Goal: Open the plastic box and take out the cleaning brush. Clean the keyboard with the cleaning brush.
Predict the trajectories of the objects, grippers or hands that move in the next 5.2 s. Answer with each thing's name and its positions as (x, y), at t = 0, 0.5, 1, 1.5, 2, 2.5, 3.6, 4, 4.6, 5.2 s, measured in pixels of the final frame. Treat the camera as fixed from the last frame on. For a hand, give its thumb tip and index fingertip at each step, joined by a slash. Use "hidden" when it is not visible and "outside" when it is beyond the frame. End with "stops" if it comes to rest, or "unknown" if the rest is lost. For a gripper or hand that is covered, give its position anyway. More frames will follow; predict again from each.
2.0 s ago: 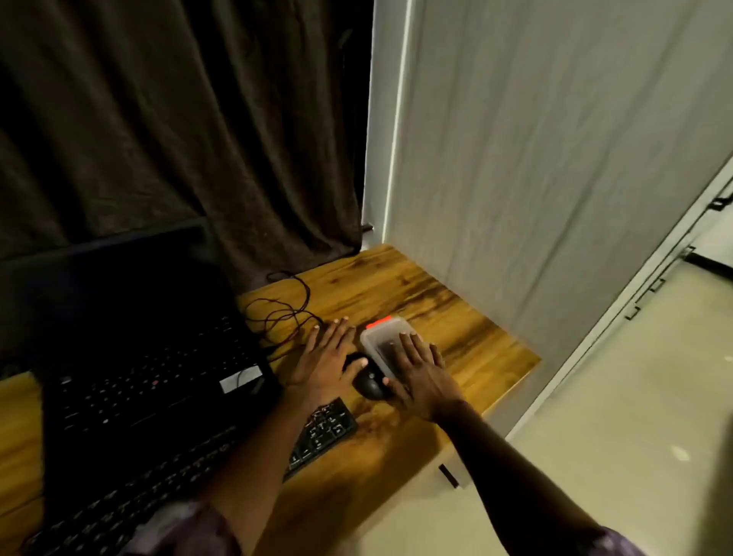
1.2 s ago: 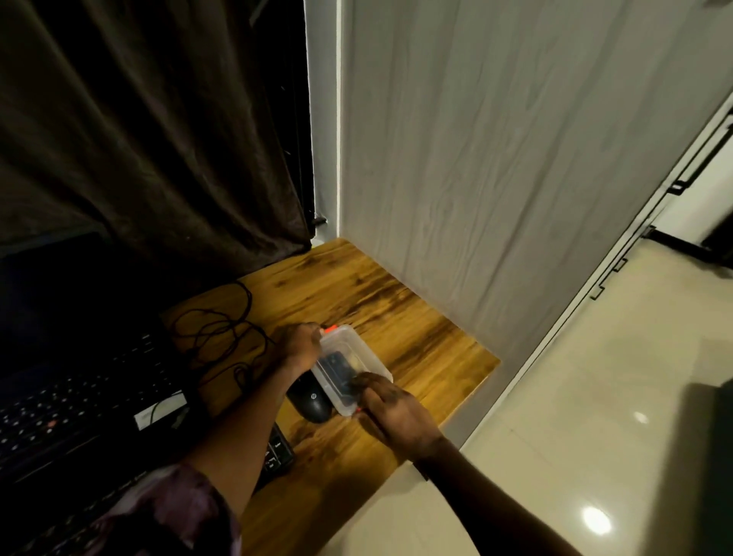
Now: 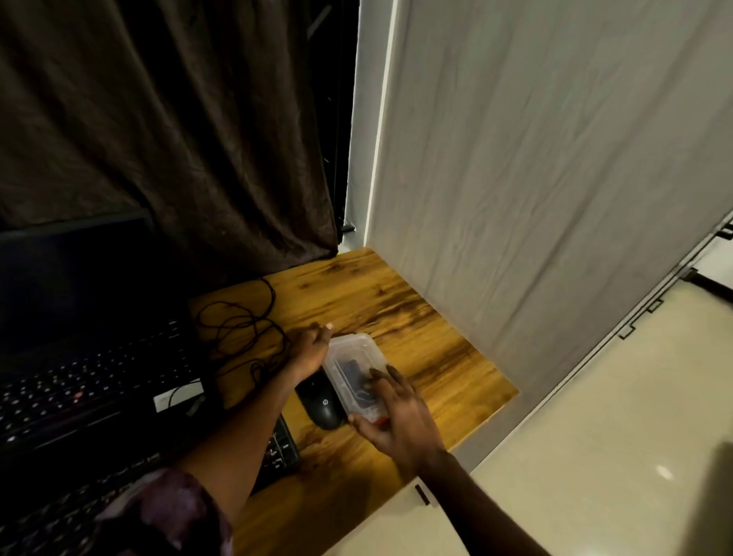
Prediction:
black cleaning brush: (356, 383) (356, 383) (358, 392) (364, 388) (363, 348) (287, 363) outside outside outside outside
left hand: (332, 323)/(333, 350) (347, 350)/(342, 345) (337, 386)/(359, 368) (340, 377)/(365, 359) (350, 366)/(362, 335) (296, 363)/(287, 336) (90, 494)/(89, 471) outside outside outside
right hand: (353, 417)/(365, 379) (431, 360)/(420, 360) (454, 368)/(442, 373) (441, 355)/(431, 363) (378, 348)/(375, 339) (302, 358)/(298, 358) (97, 483)/(106, 477) (47, 488)/(62, 457) outside outside

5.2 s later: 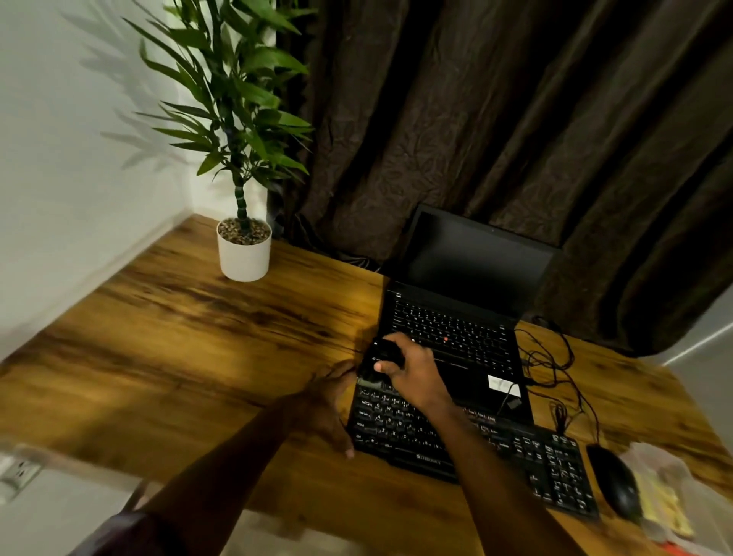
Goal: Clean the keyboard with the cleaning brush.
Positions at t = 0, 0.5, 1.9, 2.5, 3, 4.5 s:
black cleaning brush: (381, 358) (387, 361) (414, 369) (421, 371) (421, 370) (460, 382)
right hand: (380, 366)/(381, 345) (385, 367)/(385, 345) (414, 375)/(415, 350) (420, 378)/(420, 353) (420, 376)/(421, 352) (461, 388)/(461, 364)

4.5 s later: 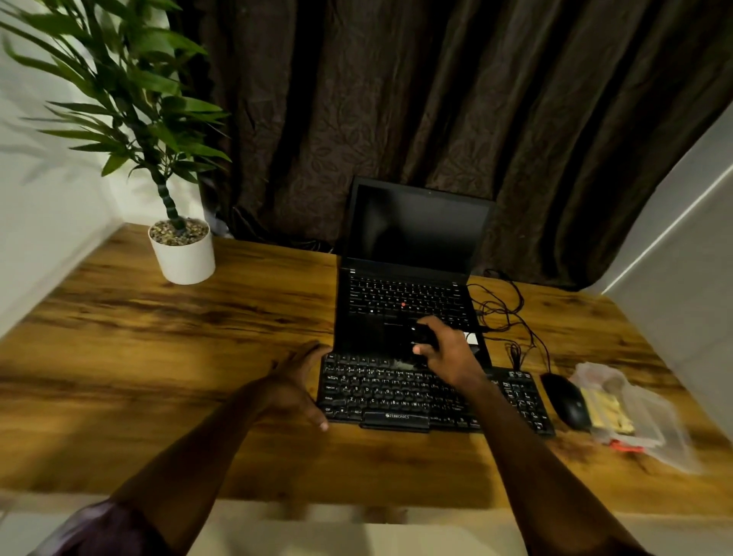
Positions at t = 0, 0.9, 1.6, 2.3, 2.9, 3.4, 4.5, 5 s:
black cleaning brush: (417, 342) (416, 342) (443, 345) (458, 346) (470, 348) (474, 348) (459, 346) (428, 344)
right hand: (418, 347)/(415, 325) (416, 348)/(411, 324) (448, 352)/(442, 327) (461, 355)/(454, 329) (476, 357)/(468, 332) (476, 357)/(471, 335) (466, 356)/(460, 332) (432, 352)/(424, 328)

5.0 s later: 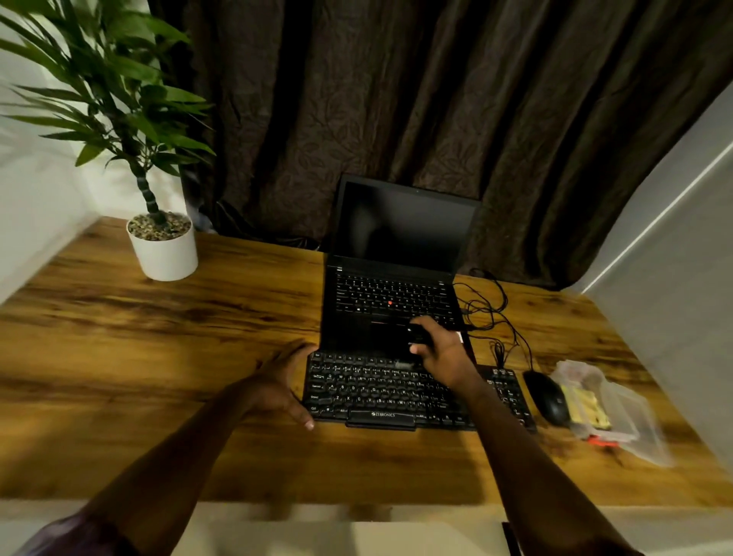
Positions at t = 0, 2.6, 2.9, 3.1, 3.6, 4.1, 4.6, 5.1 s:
black cleaning brush: (415, 342) (389, 335) (368, 333) (358, 332) (333, 331) (333, 333) (340, 333) (343, 339)
right hand: (419, 349)/(410, 325) (390, 344)/(383, 320) (364, 340)/(362, 315) (357, 339)/(352, 314) (332, 338)/(326, 312) (335, 339)/(329, 314) (339, 341)/(333, 315) (343, 346)/(337, 320)

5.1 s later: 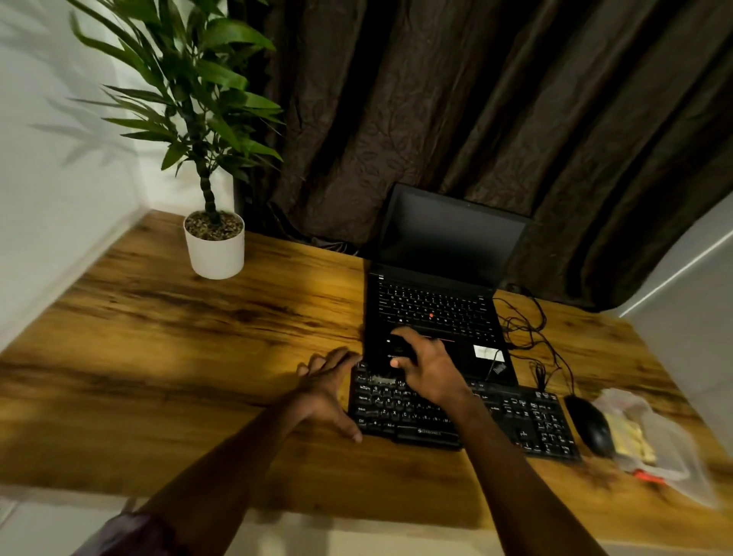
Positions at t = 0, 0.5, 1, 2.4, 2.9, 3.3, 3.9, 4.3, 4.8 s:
black cleaning brush: (394, 353) (394, 355) (393, 354) (400, 356) (423, 360) (441, 364) (459, 368) (442, 364) (449, 366)
right hand: (394, 360)/(389, 333) (395, 364)/(388, 336) (394, 362)/(387, 335) (398, 365)/(394, 339) (423, 368)/(417, 340) (442, 373)/(432, 345) (463, 378)/(453, 351) (445, 374)/(438, 349) (450, 376)/(443, 349)

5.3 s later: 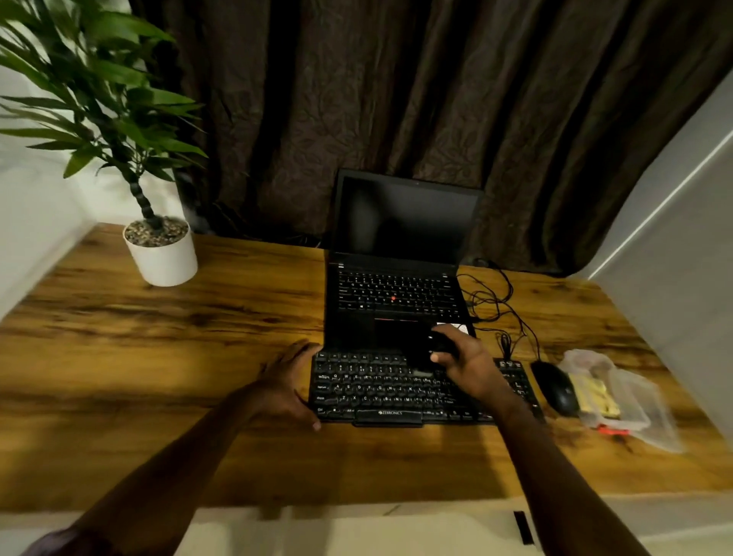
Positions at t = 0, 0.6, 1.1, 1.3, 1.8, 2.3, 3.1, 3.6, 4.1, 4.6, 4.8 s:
black cleaning brush: (436, 349) (457, 353) (475, 355) (450, 354) (453, 356) (416, 350) (356, 344) (339, 346) (354, 352) (329, 354) (350, 351)
right hand: (436, 359)/(427, 333) (460, 361)/(452, 334) (481, 362)/(474, 336) (452, 363)/(444, 337) (455, 365)/(446, 338) (416, 359)/(411, 334) (354, 347)/(351, 324) (340, 349)/(341, 326) (354, 359)/(353, 335) (331, 361)/(327, 337) (350, 360)/(342, 332)

